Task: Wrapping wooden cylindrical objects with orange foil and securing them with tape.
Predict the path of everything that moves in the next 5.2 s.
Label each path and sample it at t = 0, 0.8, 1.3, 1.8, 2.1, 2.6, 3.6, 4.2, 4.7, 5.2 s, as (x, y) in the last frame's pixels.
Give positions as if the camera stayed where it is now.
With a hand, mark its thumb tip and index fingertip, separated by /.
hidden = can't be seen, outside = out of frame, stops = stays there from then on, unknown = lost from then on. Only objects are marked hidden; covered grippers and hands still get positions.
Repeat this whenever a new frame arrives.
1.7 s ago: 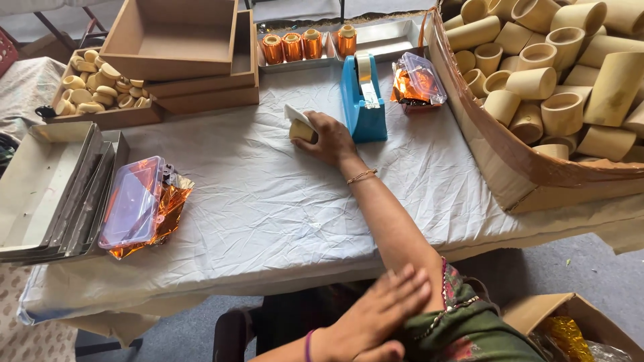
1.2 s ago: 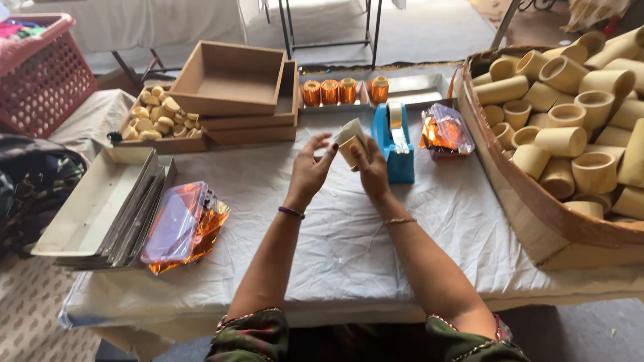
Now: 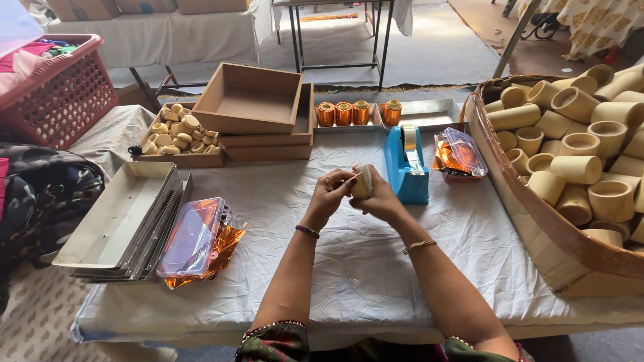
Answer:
short wooden cylinder: (360, 185) (354, 186) (360, 192) (357, 192) (353, 174) (350, 178) (347, 174) (350, 177) (338, 182) (340, 178)
grey-white sandpaper piece: (368, 179) (361, 171) (360, 180) (358, 189) (358, 195) (372, 162) (360, 173) (365, 189) (355, 177) (350, 179)
left hand: (353, 178)/(358, 178) (355, 179)/(359, 178) (359, 184)/(361, 179) (356, 181)/(358, 183) (338, 163)/(346, 163) (349, 171)/(340, 162) (341, 169)/(343, 166) (357, 171)/(350, 167) (337, 165)/(345, 176) (332, 166)/(341, 176)
right hand: (350, 200)/(356, 167) (360, 169)/(357, 167) (362, 167)/(356, 173) (362, 166)/(352, 175) (366, 161)/(346, 171) (376, 159)/(372, 164) (356, 169)/(352, 174) (363, 168)/(358, 175) (345, 178)/(345, 175) (348, 176)/(347, 174)

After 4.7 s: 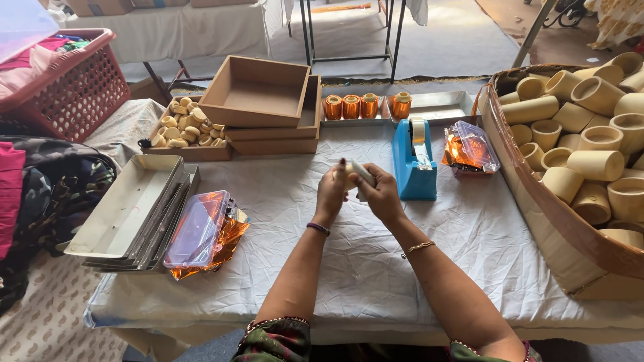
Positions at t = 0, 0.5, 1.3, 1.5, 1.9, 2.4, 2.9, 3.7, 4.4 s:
short wooden cylinder: (345, 178) (347, 174) (351, 180) (365, 174) (356, 180) (348, 177) (344, 176) (360, 186) (368, 178)
grey-white sandpaper piece: (361, 174) (356, 176) (358, 183) (374, 177) (365, 182) (359, 181) (358, 178) (369, 169) (371, 162)
left hand: (344, 161)/(352, 172) (339, 162)/(348, 172) (344, 164)/(348, 172) (365, 173)/(362, 162) (350, 160)/(356, 168) (335, 160)/(347, 170) (331, 161)/(345, 170) (355, 167)/(363, 175) (368, 173)/(367, 175)
right hand: (351, 175)/(352, 171) (355, 173)/(354, 170) (355, 176)/(356, 183) (377, 161)/(368, 176) (364, 170)/(359, 178) (351, 178)/(353, 180) (348, 182)/(354, 180) (366, 168)/(362, 170) (383, 161)/(372, 161)

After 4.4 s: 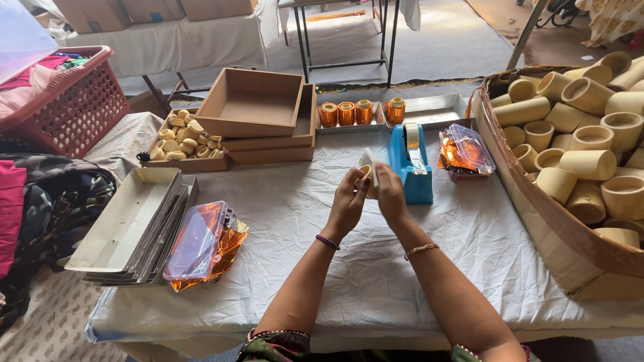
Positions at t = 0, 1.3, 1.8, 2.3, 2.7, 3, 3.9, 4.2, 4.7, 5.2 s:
short wooden cylinder: (366, 181) (360, 182) (364, 180) (366, 178) (364, 178) (364, 183) (367, 171) (341, 170) (344, 184) (357, 187)
grey-white sandpaper piece: (368, 166) (359, 166) (366, 167) (371, 168) (366, 165) (363, 166) (380, 185) (374, 158) (357, 177) (366, 192)
left hand: (366, 177)/(365, 179) (353, 174)/(357, 175) (353, 176)/(361, 172) (357, 178)/(364, 173) (356, 174)/(362, 173) (358, 177)/(363, 174) (371, 184)/(369, 173) (336, 169)/(328, 154) (330, 166)/(348, 167) (354, 175)/(354, 161)
right hand: (380, 164)/(369, 165) (370, 164)/(355, 170) (376, 161)/(361, 171) (378, 161)/(360, 168) (375, 161)/(361, 171) (373, 164)/(364, 167) (385, 161)/(365, 168) (380, 161)/(369, 159) (350, 183)/(350, 165) (366, 170)/(355, 184)

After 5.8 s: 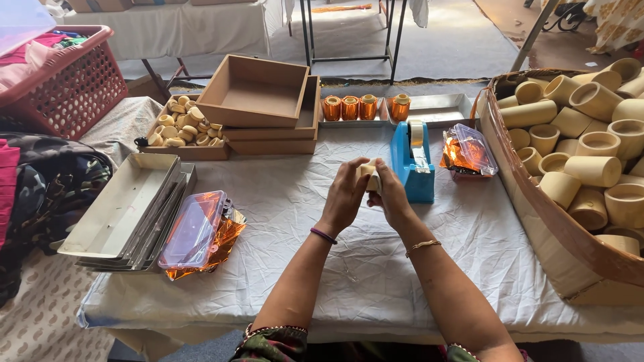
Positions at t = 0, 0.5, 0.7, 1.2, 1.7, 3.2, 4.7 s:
short wooden cylinder: (368, 176) (370, 180) (362, 181) (362, 179) (368, 181) hidden (354, 187)
grey-white sandpaper piece: (376, 177) (380, 180) (371, 176) (373, 177) (379, 182) (358, 179) (360, 185)
left hand: (365, 173)/(365, 158) (371, 178)/(373, 165) (353, 171)/(366, 171) (358, 171)/(369, 166) (366, 181)/(371, 168) (346, 168)/(349, 172) (347, 168)/(354, 169)
right hand: (380, 162)/(367, 171) (388, 161)/(376, 167) (363, 172)/(369, 166) (362, 172)/(366, 171) (379, 164)/(372, 175) (361, 172)/(372, 160) (361, 173)/(351, 175)

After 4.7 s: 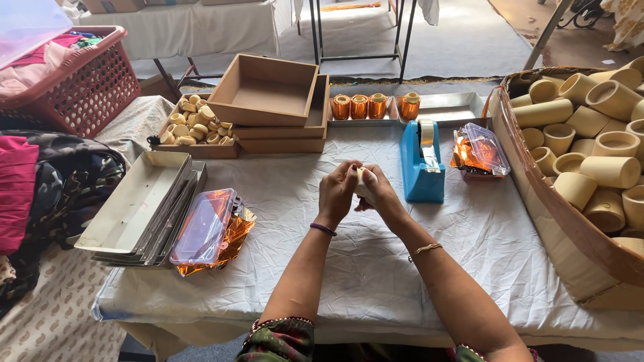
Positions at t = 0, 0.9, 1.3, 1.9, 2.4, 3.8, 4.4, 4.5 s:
short wooden cylinder: (360, 184) (361, 177) (364, 170) (364, 171) (366, 175) (374, 183) (372, 187) (378, 183)
grey-white sandpaper piece: (366, 182) (367, 176) (376, 171) (372, 174) (379, 173) (384, 182) (379, 182) (387, 180)
left hand: (353, 165)/(360, 166) (356, 164)/(359, 163) (361, 170)/(359, 165) (361, 172)/(367, 170) (364, 173)/(370, 171) (368, 178)/(375, 174) stops
right hand: (367, 170)/(357, 172) (365, 171)/(363, 171) (368, 170)/(373, 159) (364, 172)/(372, 162) (373, 166)/(372, 167) (388, 160)/(367, 170) (380, 163)/(373, 169) (391, 158)/(376, 171)

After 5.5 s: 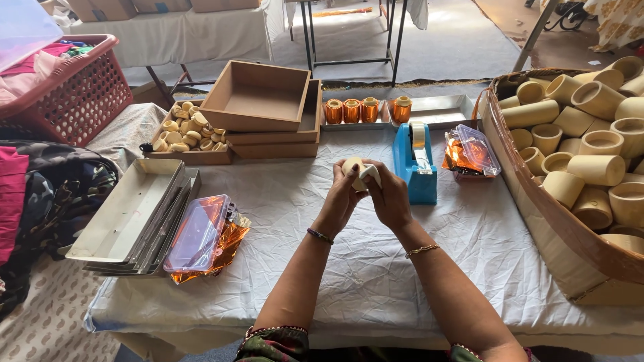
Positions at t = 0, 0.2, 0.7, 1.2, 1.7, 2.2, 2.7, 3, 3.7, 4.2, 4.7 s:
short wooden cylinder: (353, 171) (347, 171) (356, 180) (341, 182) (353, 176) (359, 174) (357, 175) (344, 192) (343, 191) (347, 190) (355, 195)
grey-white sandpaper piece: (369, 175) (371, 172) (372, 171) (353, 183) (366, 179) (377, 171) (381, 171) (372, 176) (350, 189) (356, 186) (362, 188)
left hand: (350, 165)/(353, 160) (355, 173)/(335, 154) (372, 191)/(360, 162) (332, 166)/(344, 172) (343, 161)/(348, 170) (360, 168)/(356, 158) (352, 167)/(351, 162) (339, 167)/(350, 178) (335, 171)/(349, 176) (336, 168)/(342, 159) (343, 174)/(348, 165)
right hand: (363, 174)/(362, 160) (367, 170)/(365, 159) (364, 170)/(363, 177) (345, 185)/(354, 180) (357, 177)/(361, 180) (370, 167)/(365, 169) (390, 162)/(378, 161) (352, 187)/(342, 168) (351, 187)/(345, 175) (357, 194)/(352, 182) (361, 195)/(356, 189)

